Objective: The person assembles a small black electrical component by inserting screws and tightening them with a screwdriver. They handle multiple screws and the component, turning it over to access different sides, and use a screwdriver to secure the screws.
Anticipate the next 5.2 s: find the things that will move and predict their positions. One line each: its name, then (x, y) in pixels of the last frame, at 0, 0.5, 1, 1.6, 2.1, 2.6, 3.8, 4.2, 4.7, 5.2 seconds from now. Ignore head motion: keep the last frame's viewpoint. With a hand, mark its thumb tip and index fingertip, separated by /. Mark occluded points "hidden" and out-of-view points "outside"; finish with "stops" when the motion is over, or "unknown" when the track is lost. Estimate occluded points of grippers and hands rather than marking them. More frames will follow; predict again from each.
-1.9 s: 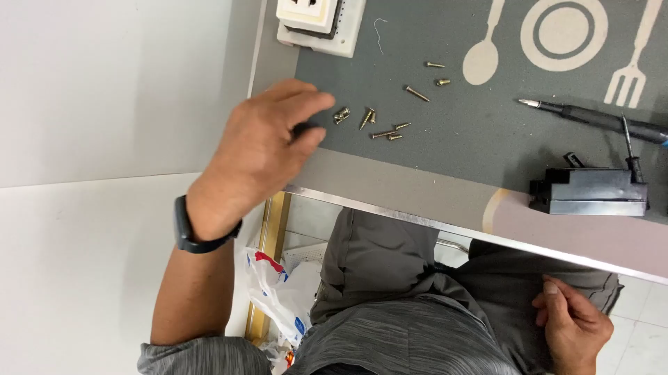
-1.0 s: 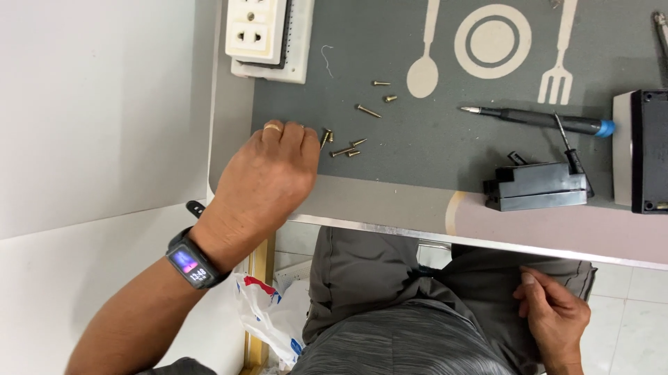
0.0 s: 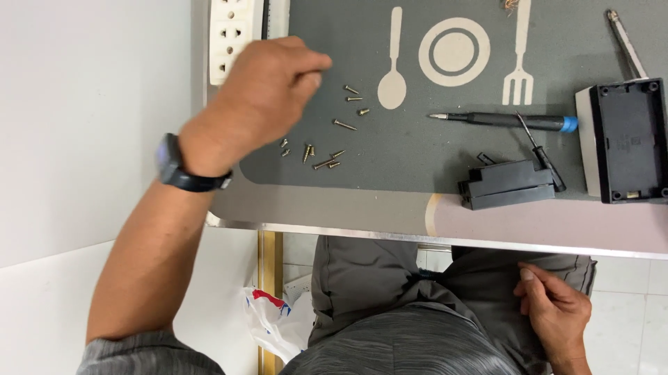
black electrical component: (507, 184) (507, 184) (507, 184) (500, 195) (477, 220) (408, 238) (335, 207) (392, 213) (401, 220) (402, 222)
small metal screw: (352, 90) (352, 90) (352, 90) (352, 90) (352, 90) (352, 90) hidden (419, 204) (426, 213) (424, 206)
left hand: (312, 73)/(332, 65) (367, 97)/(384, 65) (486, 220)/(515, 148) (502, 219)/(500, 185) (483, 241)/(488, 215) (412, 255)/(416, 220) (338, 218)/(345, 194) (400, 228)/(402, 204) (412, 236)/(412, 224) (411, 236)/(412, 234)
right hand: (529, 271)/(522, 265) (536, 319)/(523, 303) outside (545, 263)/(556, 219) (492, 233)/(488, 193) (423, 247)/(412, 215) (379, 126)/(375, 137) (416, 213)/(427, 215) (428, 222)/(437, 226) (427, 209)/(432, 208)

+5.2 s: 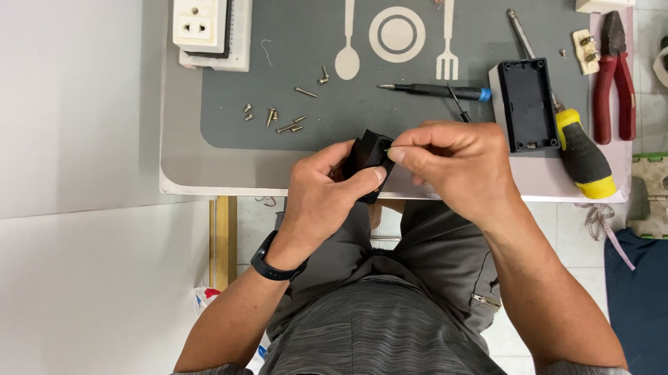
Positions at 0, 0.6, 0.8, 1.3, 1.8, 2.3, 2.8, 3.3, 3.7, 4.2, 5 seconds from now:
black electrical component: (371, 161) (382, 169) (387, 170) (387, 170) (390, 160) (383, 141) stops
black screwdriver with blue cap: (437, 91) (437, 91) (437, 91) (437, 91) (437, 91) (437, 91) (524, 111) (484, 144) (480, 146) (461, 154) (464, 152)
small metal screw: (388, 151) (396, 153) (398, 153) (404, 155) (403, 143) (397, 123) (397, 120) (398, 122) stops
left hand: (378, 172)/(379, 172) (390, 175)/(393, 158) (398, 177)/(388, 156) (399, 178)/(388, 152) (399, 167)/(389, 147) (390, 147)/(388, 130) (389, 145)/(390, 140) (390, 143)/(391, 136) (391, 144)/(393, 136) (394, 146)/(393, 147) (392, 145)/(390, 152)
right hand: (391, 150)/(395, 149) (401, 149)/(404, 143) (407, 159)/(407, 140) (409, 162)/(409, 142) (492, 154)/(496, 144) (474, 87)/(472, 82) (571, 112)/(576, 100) (523, 156)/(541, 150) (512, 157)/(526, 155) (458, 162)/(495, 155) (461, 163)/(518, 163)

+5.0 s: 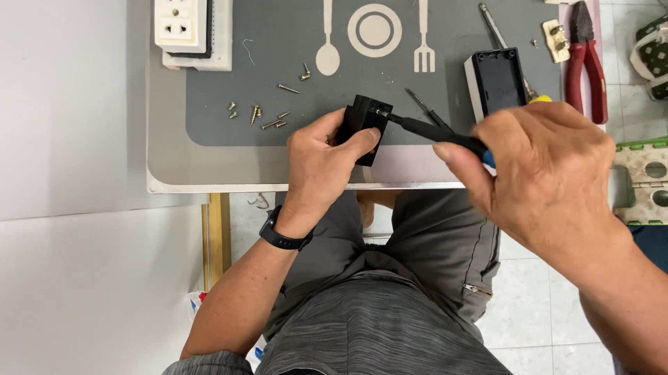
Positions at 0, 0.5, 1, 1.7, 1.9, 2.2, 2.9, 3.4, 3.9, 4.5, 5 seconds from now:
black electrical component: (364, 127) (362, 127) (357, 125) (365, 129) (365, 128) (363, 127) (372, 136) (378, 139) (382, 142) (255, 127) (269, 133)
black screwdriver with blue cap: (438, 134) (440, 130) (453, 127) (443, 135) (446, 133) (444, 140) (438, 166) (432, 168) (442, 170) (388, 73) (403, 79)
left hand: (373, 134)/(371, 141) (370, 136)/(366, 145) (365, 133)/(357, 149) (373, 137)/(371, 143) (376, 135)/(378, 133) (374, 138)/(352, 152) (383, 142)/(360, 110) (385, 144)/(367, 114) (387, 145)/(372, 118) (259, 131)/(253, 109) (276, 142)/(245, 103)
right hand: (437, 145)/(491, 143) (461, 141)/(488, 129) (469, 150)/(496, 114) (455, 142)/(487, 128) (444, 149)/(484, 124) (442, 152)/(490, 145) (436, 180)/(446, 171) (434, 177)/(421, 195) (446, 168)/(421, 166) (400, 85)/(406, 84) (309, 66)/(324, 70)

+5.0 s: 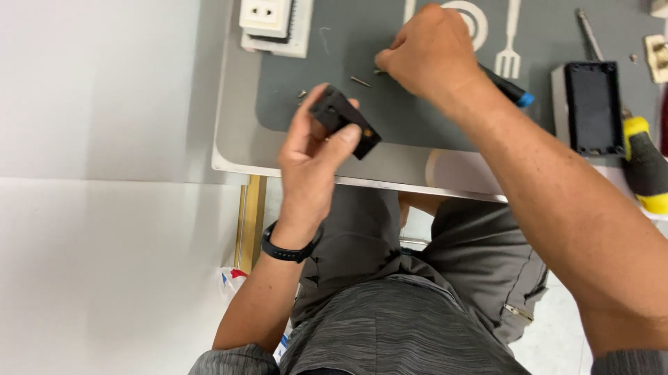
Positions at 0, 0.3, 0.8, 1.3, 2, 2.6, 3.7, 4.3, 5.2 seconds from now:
black electrical component: (344, 122) (351, 124) (388, 122) (414, 130) (412, 128) (412, 124) (428, 112) stops
small thin black screwdriver: (507, 122) (507, 122) (507, 122) (507, 122) (507, 122) (507, 122) (488, 174) (484, 174) (485, 160)
small metal screw: hidden hidden hidden (438, 162) (434, 155) (432, 150) (448, 139) (449, 143) hidden
left hand: (352, 131)/(324, 89) (359, 134)/(335, 89) (390, 128)/(378, 89) (423, 143)/(404, 97) (422, 139)/(401, 95) (420, 126)/(398, 91) (439, 120)/(419, 78) (441, 125)/(421, 80) (445, 122)/(426, 82)
right hand: (383, 58)/(398, 64) (403, 60)/(417, 65) (451, 157)/(452, 145) (434, 164)/(436, 167) (426, 156)/(444, 153) (484, 152)/(491, 148) (497, 179)/(501, 181) (492, 180)/(494, 177) (495, 165)/(506, 166)

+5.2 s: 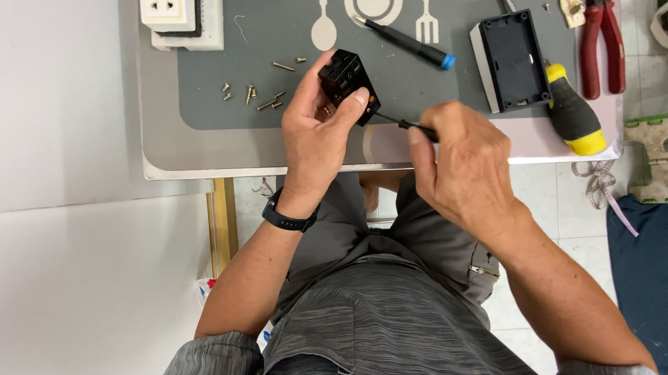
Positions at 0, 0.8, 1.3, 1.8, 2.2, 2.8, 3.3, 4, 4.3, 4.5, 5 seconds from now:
black electrical component: (349, 85) (346, 83) (348, 83) (347, 83) (344, 79) (286, 54) (338, 83) (342, 78) stops
black screwdriver with blue cap: (406, 42) (406, 42) (406, 42) (406, 42) (406, 42) (406, 42) (390, 34) (422, 138) (420, 137) (416, 138) (408, 136)
small thin black screwdriver: (407, 125) (400, 117) (402, 119) (407, 115) (392, 113) (387, 82) (375, 54) stops
left hand: (362, 93)/(338, 55) (359, 89)/(331, 51) (362, 90)/(333, 49) (361, 88)/(330, 52) (361, 93)/(326, 53) (301, 62)/(250, 24) (347, 94)/(322, 48) (347, 88)/(328, 45) (349, 88)/(330, 46) (353, 91)/(332, 46) (356, 89)/(331, 45)
right hand: (417, 128)/(427, 127) (404, 115)/(437, 135) (412, 116)/(428, 125) (404, 121)/(429, 113) (407, 107)/(429, 145) (387, 88)/(399, 97) (426, 43)/(415, 40) (430, 143)/(436, 136) (430, 144)/(433, 137) (422, 145)/(425, 137) (405, 158)/(429, 129)

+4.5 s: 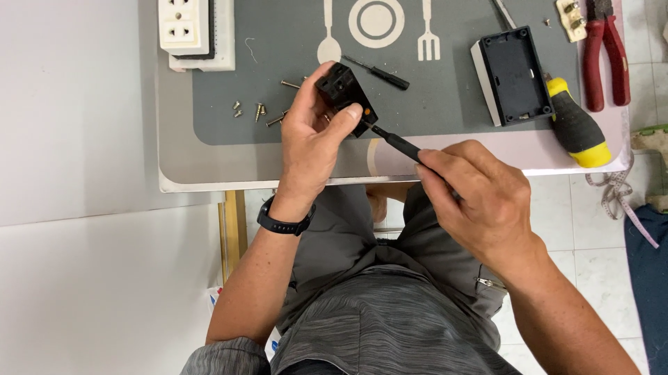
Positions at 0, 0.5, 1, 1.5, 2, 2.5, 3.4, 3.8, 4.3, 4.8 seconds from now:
black electrical component: (347, 98) (345, 97) (347, 97) (348, 95) (344, 97) (351, 100) (365, 105) (369, 108) (372, 106) (377, 108)
black screwdriver with blue cap: (415, 154) (409, 151) (408, 159) (411, 153) (435, 141) (410, 126) (427, 140) (423, 141) (417, 149) (417, 151)
left hand: (355, 109)/(335, 67) (358, 107)/(334, 66) (360, 111)/(337, 69) (360, 111)/(339, 70) (354, 108)/(330, 66) (361, 112)/(342, 68) (364, 115)/(364, 76) (375, 116)/(373, 79) (372, 116)/(377, 82) (372, 119)/(381, 89)
right hand: (422, 161)/(424, 153) (407, 173)/(430, 145) (407, 165)/(432, 174) (411, 161)/(437, 164) (440, 156)/(459, 146) (413, 137)/(433, 132) (412, 152)/(443, 137) (420, 154)/(435, 136) (416, 151)/(414, 146) (423, 148)/(411, 170)

